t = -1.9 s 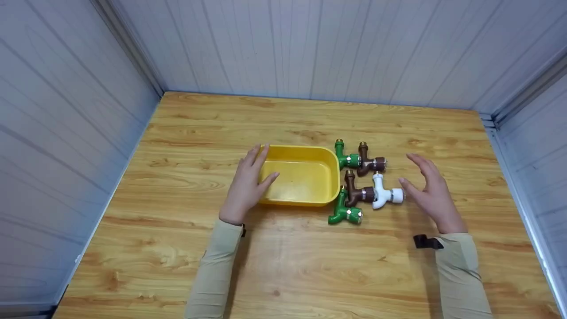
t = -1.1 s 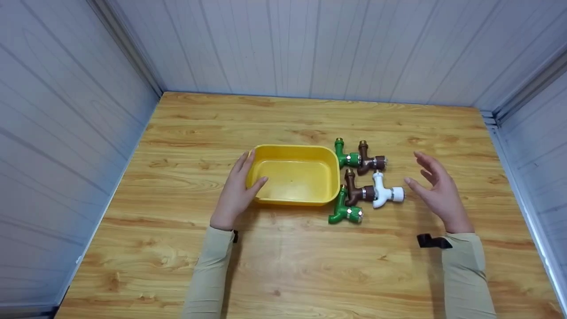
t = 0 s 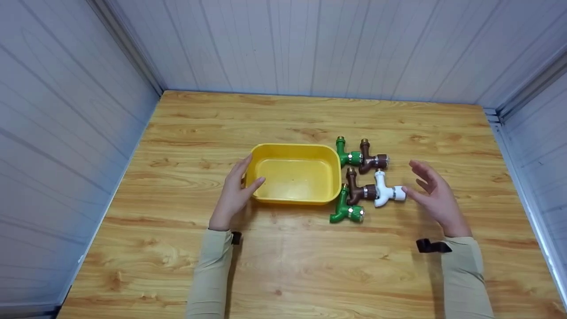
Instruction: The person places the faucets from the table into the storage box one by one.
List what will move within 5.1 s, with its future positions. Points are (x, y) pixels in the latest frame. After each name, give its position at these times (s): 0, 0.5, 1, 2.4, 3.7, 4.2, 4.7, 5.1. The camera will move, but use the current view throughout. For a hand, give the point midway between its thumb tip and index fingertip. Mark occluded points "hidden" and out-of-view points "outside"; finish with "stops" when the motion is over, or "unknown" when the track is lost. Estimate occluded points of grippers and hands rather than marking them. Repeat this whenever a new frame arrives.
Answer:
right hand: (405, 172) (398, 180) (396, 184) (394, 187) stops

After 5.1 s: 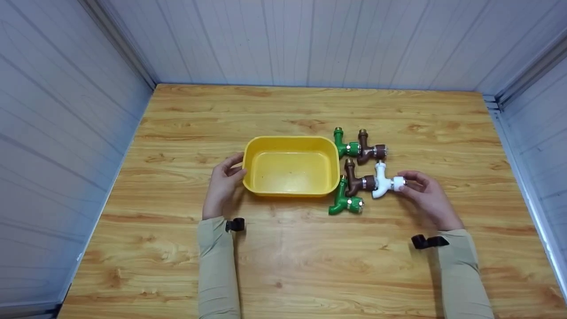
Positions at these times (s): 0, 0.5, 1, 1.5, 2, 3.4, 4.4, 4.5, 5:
white plastic faucet: (386, 183) (390, 183) (393, 182) (390, 179) (383, 176) (359, 170) (342, 166) (341, 166) (336, 167)
right hand: (395, 180) (400, 181) (404, 179) (402, 176) (395, 174) (370, 167) (353, 162) (352, 162) (345, 164)

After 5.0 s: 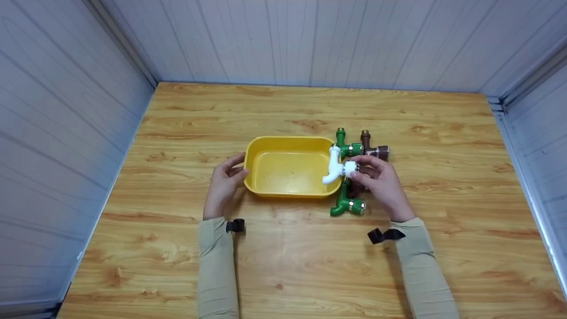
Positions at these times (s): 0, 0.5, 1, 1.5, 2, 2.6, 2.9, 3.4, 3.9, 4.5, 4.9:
white plastic faucet: (338, 168) (331, 168) (324, 169) (319, 169) (314, 170) (307, 170) (304, 171) (301, 173) (298, 175) stops
right hand: (348, 165) (341, 165) (333, 164) (328, 165) (322, 164) (315, 165) (311, 166) (305, 169) (302, 170) stops

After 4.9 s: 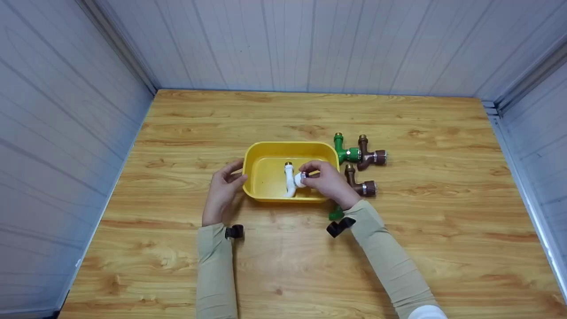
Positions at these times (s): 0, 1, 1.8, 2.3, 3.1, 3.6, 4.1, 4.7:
white plastic faucet: (293, 181) (288, 179) (277, 178) stops
right hand: (298, 175) (297, 165) (289, 163) (289, 163) (293, 162) (297, 162) (304, 162) (312, 161)

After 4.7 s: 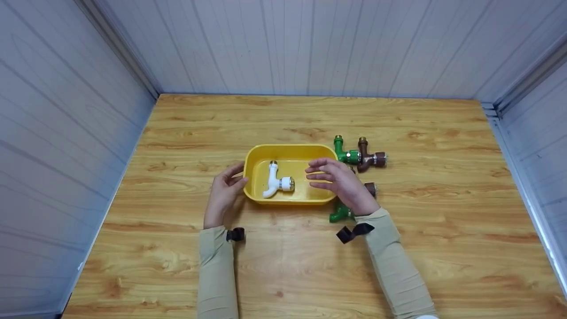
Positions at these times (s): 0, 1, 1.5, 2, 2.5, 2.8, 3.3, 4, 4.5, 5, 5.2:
right hand: (312, 164) (327, 160) (335, 159) (343, 159) (352, 159) (359, 159) (365, 159) (371, 160) (375, 161) stops

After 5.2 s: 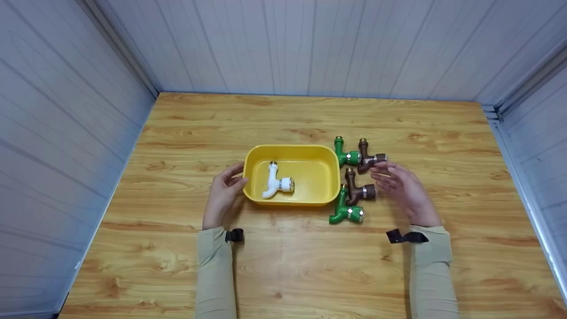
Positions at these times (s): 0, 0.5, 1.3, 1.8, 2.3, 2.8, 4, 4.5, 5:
right hand: (380, 165) (378, 167) (376, 170) (376, 173) (376, 175) (373, 178) (369, 185) stops

